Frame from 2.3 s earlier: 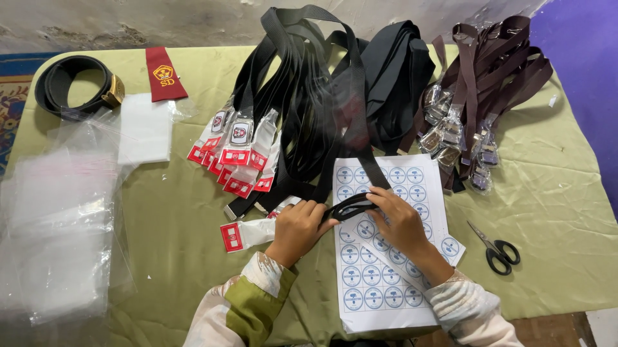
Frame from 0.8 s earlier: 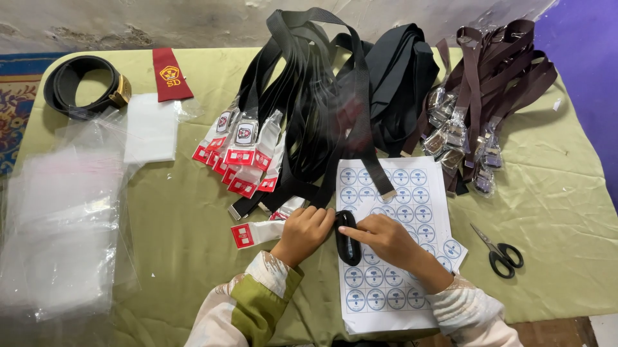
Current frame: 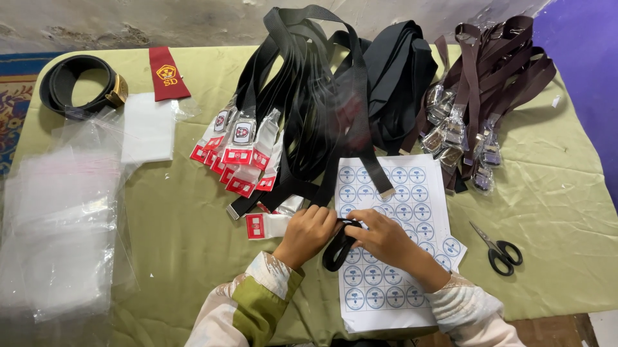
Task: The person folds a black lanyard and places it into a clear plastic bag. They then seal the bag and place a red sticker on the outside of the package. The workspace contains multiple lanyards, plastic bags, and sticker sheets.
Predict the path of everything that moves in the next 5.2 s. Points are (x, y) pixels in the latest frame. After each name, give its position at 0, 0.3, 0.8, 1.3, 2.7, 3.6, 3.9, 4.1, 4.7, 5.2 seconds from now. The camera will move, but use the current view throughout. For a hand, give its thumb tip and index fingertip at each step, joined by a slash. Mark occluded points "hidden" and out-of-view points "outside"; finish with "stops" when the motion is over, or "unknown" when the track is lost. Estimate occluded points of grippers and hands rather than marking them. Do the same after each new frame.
black strap with buckle and red tag: (340, 243) (345, 235) (351, 219) (352, 217) (354, 211) (351, 216) stops
left hand: (340, 218)/(331, 216) (340, 220)/(324, 213) (333, 216)/(323, 206) (331, 219)/(324, 207) (333, 234)/(332, 198) (349, 242)/(344, 198) (343, 237)/(343, 195) (345, 236)/(351, 208) (343, 231)/(336, 213) (344, 232)/(332, 221)
right hand: (350, 246)/(341, 228) (354, 239)/(354, 221) (360, 221)/(365, 208) (361, 218)/(366, 206) (362, 218)/(368, 212) (359, 226)/(364, 199) (358, 230)/(363, 198) (360, 229)/(359, 209) (360, 224)/(358, 206) (356, 227)/(356, 211)

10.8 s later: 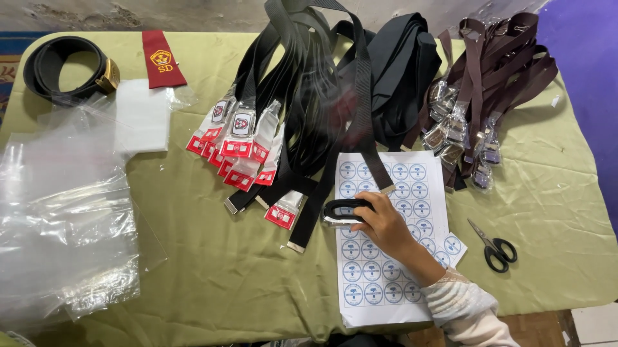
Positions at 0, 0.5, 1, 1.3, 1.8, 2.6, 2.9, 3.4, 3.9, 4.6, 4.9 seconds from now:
black strap with buckle and red tag: (348, 211) (347, 211) (347, 211) (362, 197) (370, 188) stops
clear plastic bag: hidden hidden (30, 256) (289, 286) (265, 222) (291, 239) (293, 241) (358, 226) (352, 215) (307, 162) (305, 161)
right hand: (349, 230)/(356, 213) (349, 230)/(356, 214) (352, 227)/(353, 213) (365, 212)/(367, 201) (371, 202)/(374, 196) (372, 201)/(371, 191) stops

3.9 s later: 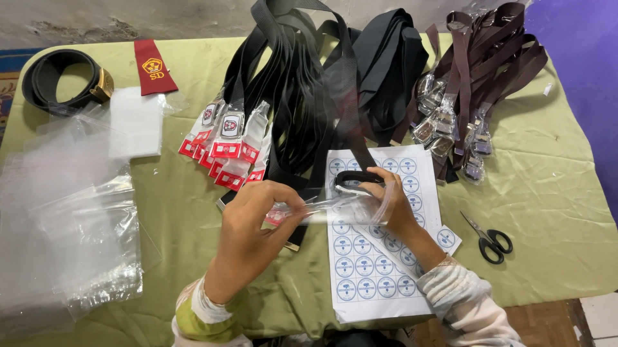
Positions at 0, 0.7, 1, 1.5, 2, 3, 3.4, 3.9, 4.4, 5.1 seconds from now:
black strap with buckle and red tag: (359, 181) (362, 182) (362, 182) (380, 172) (392, 175) (374, 186) (370, 190) (399, 175) (378, 188) (371, 184)
clear plastic bag: (330, 205) (287, 156) (287, 156) (298, 156) (298, 139) (313, 146) (318, 157) (360, 137) (349, 131) (345, 138)
left hand: (304, 208)/(295, 210) (311, 170)/(316, 183) (307, 169)/(317, 167) (298, 161)/(329, 144) (315, 170)/(341, 167) (342, 187)/(366, 184) (360, 199)/(395, 199) (338, 181)/(305, 151) (363, 198)/(365, 167) (368, 201)/(362, 165)
right hand: (365, 198)/(362, 186) (360, 197)/(362, 186) (361, 197)/(360, 186) (381, 191)/(381, 179) (390, 194)/(392, 181) (372, 203)/(373, 190) (372, 198)/(371, 196) (414, 187)/(403, 172) (396, 181)/(381, 184) (386, 184)/(381, 178)

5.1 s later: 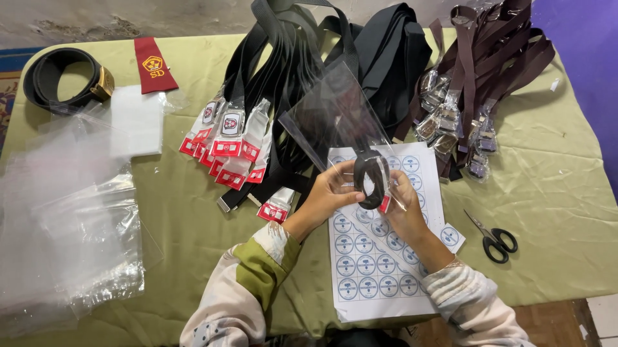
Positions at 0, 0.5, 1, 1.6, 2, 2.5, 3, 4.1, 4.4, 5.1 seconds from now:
clear plastic bag: (346, 135) (339, 131) (343, 143) (350, 149) (348, 146) (354, 157) (368, 170) (378, 193) (380, 197) (386, 202)
left hand: (368, 198)/(362, 162) (360, 181)/(362, 155) (347, 175)/(359, 164) (353, 180)/(362, 170) (355, 185)/(353, 152) (355, 198)/(363, 163) (384, 239)/(384, 201) (362, 213)/(356, 158) (379, 213)/(357, 151) (387, 223)/(348, 162)
right hand: (387, 181)/(382, 176) (382, 195)/(385, 188) (374, 201)/(382, 195) (367, 207)/(368, 194) (374, 207)/(373, 200) (370, 213)/(370, 207) (374, 211)/(375, 198) (379, 215)/(379, 202) (380, 206)/(372, 200) (371, 206)/(371, 195)

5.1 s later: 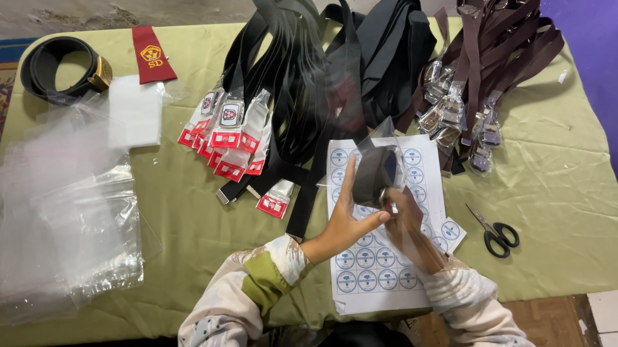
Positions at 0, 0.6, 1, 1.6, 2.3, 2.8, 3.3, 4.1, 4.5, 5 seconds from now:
black strap with buckle and red tag: (377, 176) (371, 174) (365, 167) (358, 162) (353, 157) (355, 158) (358, 160) (355, 155) (359, 156) (361, 158)
clear plastic bag: (386, 196) (384, 196) (379, 196) (374, 191) (369, 187) (370, 186) (373, 191) (374, 187) (377, 190) (376, 192)
left hand: (386, 216)/(348, 154) (382, 205)/(345, 145) (360, 179)/(352, 144) (352, 170)/(346, 139) (344, 164)/(341, 140) (354, 169)/(344, 137) (344, 163)/(346, 140) (346, 166)/(346, 138) (355, 175)/(360, 149) (352, 168)/(365, 155)
right hand: (371, 200)/(372, 188) (379, 203)/(375, 192) (372, 198)/(367, 178) (370, 194)/(375, 171) (381, 196)/(376, 167) (387, 185)/(386, 160) (383, 191)/(377, 173) (364, 199)/(347, 185) (368, 199)/(356, 179) (370, 198)/(351, 178)

